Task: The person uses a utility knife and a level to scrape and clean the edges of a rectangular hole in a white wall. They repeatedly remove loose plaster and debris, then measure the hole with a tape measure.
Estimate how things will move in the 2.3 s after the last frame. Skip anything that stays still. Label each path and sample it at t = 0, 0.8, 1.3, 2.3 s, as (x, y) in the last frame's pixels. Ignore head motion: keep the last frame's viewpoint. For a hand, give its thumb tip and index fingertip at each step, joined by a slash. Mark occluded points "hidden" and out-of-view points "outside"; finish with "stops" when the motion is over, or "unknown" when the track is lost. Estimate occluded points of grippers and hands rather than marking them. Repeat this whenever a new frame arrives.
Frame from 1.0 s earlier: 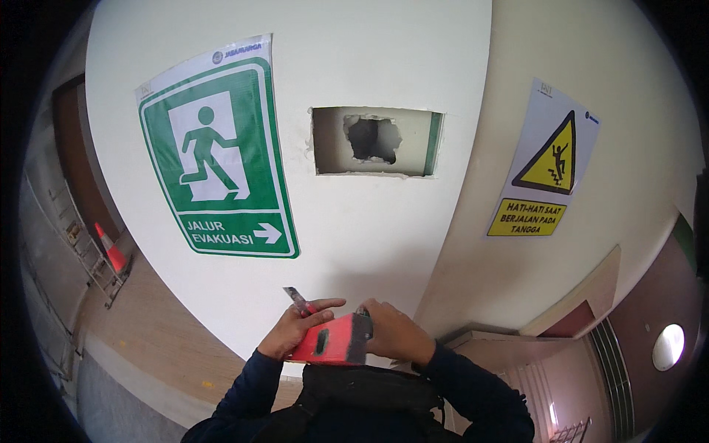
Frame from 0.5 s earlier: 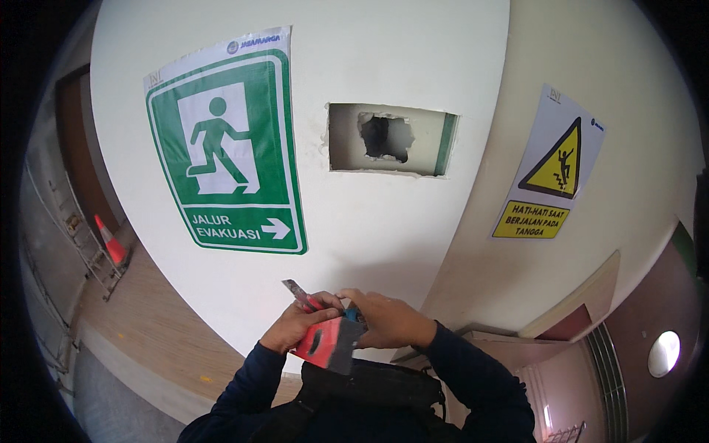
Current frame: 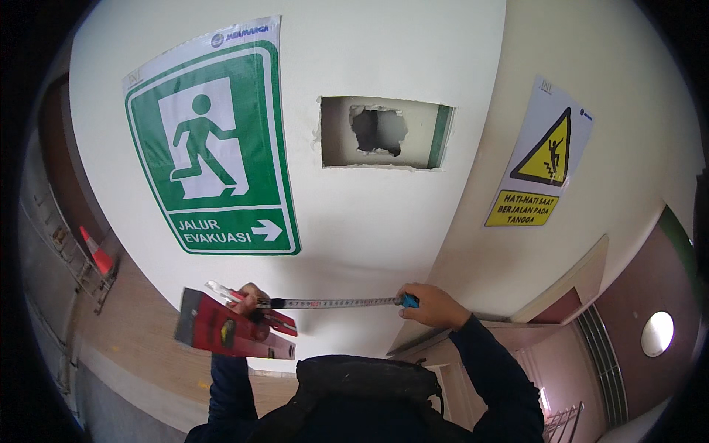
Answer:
red spirit level: (230, 331) (243, 331) (241, 332) (259, 333)
red utility knife: (257, 309) (279, 326) (280, 327) (301, 331)
blue tape measure: (409, 300) (511, 167) (503, 151) (491, 155)
left hand: (254, 295)/(259, 304) (258, 298)/(275, 297) (258, 301)/(273, 298) (278, 303)/(292, 302)
right hand: (399, 315)/(401, 301) (499, 165)/(501, 159) (491, 147)/(491, 145) (488, 147)/(487, 144)

